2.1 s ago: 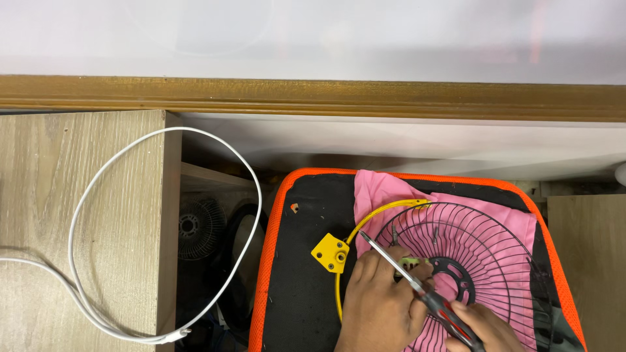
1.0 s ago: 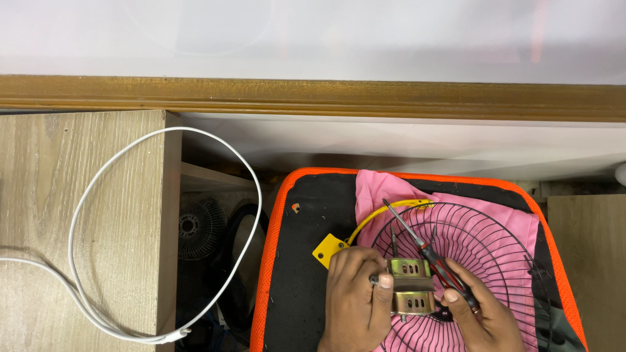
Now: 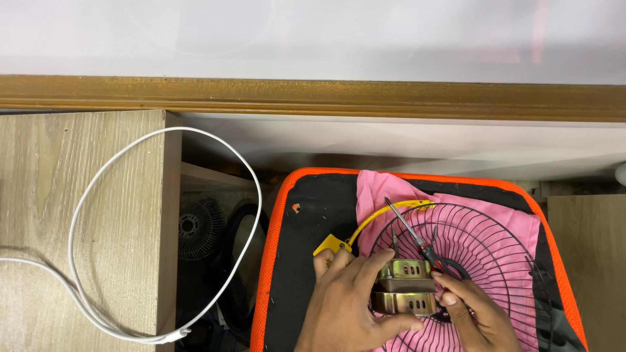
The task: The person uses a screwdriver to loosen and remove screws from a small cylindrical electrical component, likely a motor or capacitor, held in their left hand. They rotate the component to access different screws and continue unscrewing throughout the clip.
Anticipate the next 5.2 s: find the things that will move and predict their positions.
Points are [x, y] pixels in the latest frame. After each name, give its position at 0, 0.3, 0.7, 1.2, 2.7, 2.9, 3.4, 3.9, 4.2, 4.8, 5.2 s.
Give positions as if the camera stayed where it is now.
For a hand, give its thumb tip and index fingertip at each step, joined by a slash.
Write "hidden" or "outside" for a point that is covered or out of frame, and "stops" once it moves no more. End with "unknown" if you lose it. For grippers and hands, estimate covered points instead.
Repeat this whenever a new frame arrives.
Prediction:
red and black screwdriver: [427, 252] [428, 252] [430, 252] [431, 252] [434, 245] [436, 246] [435, 246] [434, 243] [433, 242] [431, 278] [449, 280]
cylindrical metal fan motor: [406, 287] [406, 288] [406, 297] [409, 288] [414, 278] [419, 280] [419, 279] [416, 276] [417, 275] [409, 279] [420, 283]
small dark screw: hidden hidden hidden hidden [400, 286] [409, 281] [413, 257] hidden hidden hidden [415, 272]
left hand: [420, 332]/[386, 258] [410, 332]/[377, 252] [421, 336]/[391, 264] [429, 333]/[401, 259] [407, 290]/[412, 278] [413, 284]/[411, 270] [407, 260]/[410, 252] [401, 259]/[409, 244] [411, 256]/[422, 241] [428, 295]/[426, 246] [413, 277]/[423, 256]
right hand: [447, 298]/[436, 277] [448, 297]/[437, 275] [447, 299]/[436, 278] [446, 297]/[436, 275] [455, 295]/[442, 284] [455, 299]/[442, 285] [456, 299]/[443, 286] [454, 293]/[439, 281] [453, 290]/[437, 278] [478, 334]/[474, 303] [478, 337]/[457, 304]

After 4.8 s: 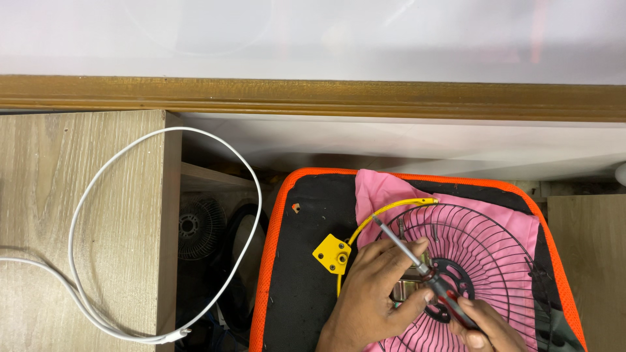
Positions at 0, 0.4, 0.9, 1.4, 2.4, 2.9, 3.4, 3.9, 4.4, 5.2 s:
red and black screwdriver: [431, 278] [449, 279] [435, 284] [432, 278] [436, 277] [445, 287] [427, 279] [442, 298] [429, 273] [436, 270]
cylindrical metal fan motor: [409, 279] [420, 282] [419, 278] [417, 279] [415, 284] [419, 285] [418, 280] [418, 280] [418, 284] [421, 287]
small dark screw: hidden [415, 271] [412, 268] [410, 264] [402, 256] [417, 265] hidden hidden hidden [425, 273]
left hand: [428, 294]/[426, 245] [413, 276]/[423, 255] [417, 268]/[420, 247] [413, 269]/[418, 250] [413, 262]/[413, 255] [421, 269]/[414, 259] [417, 268]/[414, 259] [421, 270]/[415, 262] [422, 270]/[416, 264] [426, 276]/[419, 263]
right hand: [478, 334]/[474, 302] [478, 337]/[457, 304] [457, 319]/[469, 302] [468, 326]/[474, 308] [474, 323]/[479, 303] [470, 325]/[470, 308] [464, 322]/[462, 309] [467, 322]/[468, 304] [462, 318]/[472, 297] [444, 316]/[458, 290]

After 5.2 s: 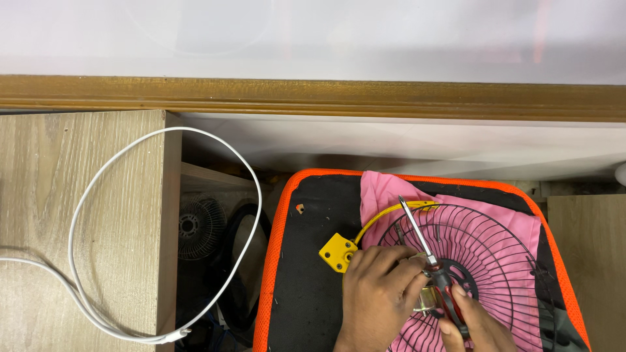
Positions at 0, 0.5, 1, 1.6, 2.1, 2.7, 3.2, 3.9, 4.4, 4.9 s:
red and black screwdriver: [437, 270] [443, 260] [446, 287] [453, 288] [433, 272] [430, 278] [435, 277] [452, 291] [438, 280] [433, 274]
right hand: [446, 316]/[460, 289] [453, 316]/[467, 282] [454, 326]/[462, 290] [453, 329]/[467, 297] [459, 331]/[467, 303] [454, 331]/[457, 300] [468, 327]/[466, 299] [468, 315]/[459, 307] [464, 318]/[467, 293] [456, 322]/[463, 291]

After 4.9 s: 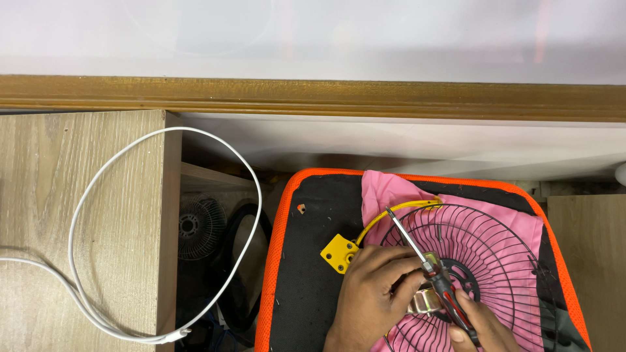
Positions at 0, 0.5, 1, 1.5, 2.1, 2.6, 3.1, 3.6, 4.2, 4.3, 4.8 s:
red and black screwdriver: [433, 274] [443, 273] [431, 275] [433, 275] [469, 325] [437, 273] [442, 285] [437, 269] [463, 309] [461, 321] [451, 274]
left hand: [425, 276]/[422, 263] [428, 281]/[427, 263] [424, 278]/[420, 265] [426, 280]/[424, 265] [428, 283]/[425, 263] [431, 288]/[425, 266] [431, 286]/[421, 268] [430, 288]/[422, 256] [432, 287]/[418, 254] [426, 287]/[410, 237] [432, 287]/[428, 268]
right hand: [456, 321]/[463, 290] [477, 323]/[476, 295] [458, 326]/[462, 296] [461, 324]/[465, 292] [466, 322]/[469, 294] [465, 320]/[470, 293] [479, 314]/[479, 300] [465, 316]/[468, 287] [474, 324]/[477, 296] [469, 326]/[471, 300] [487, 326]/[486, 295]

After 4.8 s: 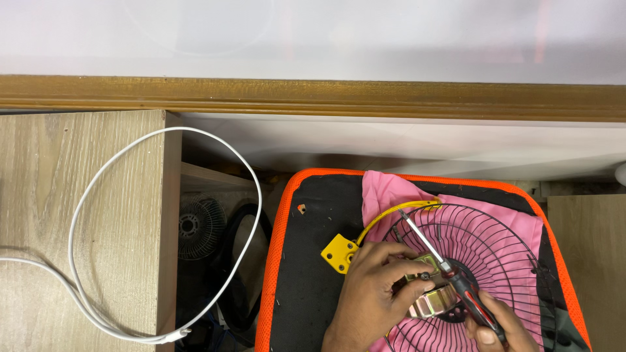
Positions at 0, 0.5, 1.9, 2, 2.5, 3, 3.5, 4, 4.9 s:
red and black screwdriver: [451, 274] [452, 271] [444, 286] [432, 276] [432, 277] [444, 276] [453, 278] [450, 262] [431, 254]
small dark screw: [424, 277] [425, 276] hidden hidden hidden hidden hidden [423, 269] [407, 269]
left hand: [432, 287]/[428, 267] [442, 283]/[418, 272] [453, 320]/[427, 250] [449, 318]/[425, 249] [448, 317]/[425, 249] [430, 278]/[431, 263] [440, 290]/[432, 268] [442, 273]/[422, 267] [417, 278]/[409, 259]
right hand: [487, 326]/[486, 294] [485, 329]/[485, 293] [465, 324]/[472, 296] [462, 326]/[468, 298] [460, 323]/[465, 296] [477, 330]/[481, 299] [484, 335]/[487, 301] [482, 314]/[481, 282] [474, 307]/[475, 272]

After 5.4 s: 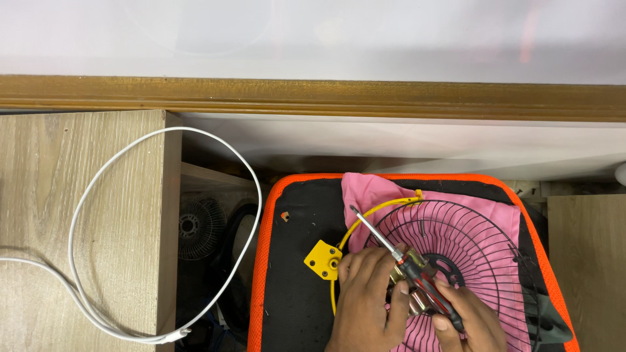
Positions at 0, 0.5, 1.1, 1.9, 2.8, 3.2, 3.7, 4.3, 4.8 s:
red and black screwdriver: [405, 264] [433, 280] [457, 238] [444, 252] [433, 232] [424, 219] [429, 223] [433, 225] [435, 225]
cylindrical metal fan motor: [412, 281] [410, 277] [418, 301] [421, 281] [429, 274] [422, 261] [428, 267] stops
small dark screw: hidden hidden [420, 289] [439, 278] [431, 265] [428, 259] [434, 264] [417, 262] [415, 258]
left hand: [406, 286]/[401, 248] [433, 307]/[408, 246] [411, 340]/[416, 269] [429, 332]/[422, 274] [420, 292]/[439, 265] [428, 266]/[427, 251] [433, 272]/[432, 259] [430, 268]/[419, 257] [426, 264]/[415, 250]
right hand: [440, 318]/[448, 288] [462, 315]/[474, 291] [493, 294]/[486, 262] [488, 303]/[481, 273] [466, 274]/[460, 251] [448, 258]/[440, 237] [446, 270]/[439, 245] [448, 275]/[441, 251] [447, 276]/[442, 251]

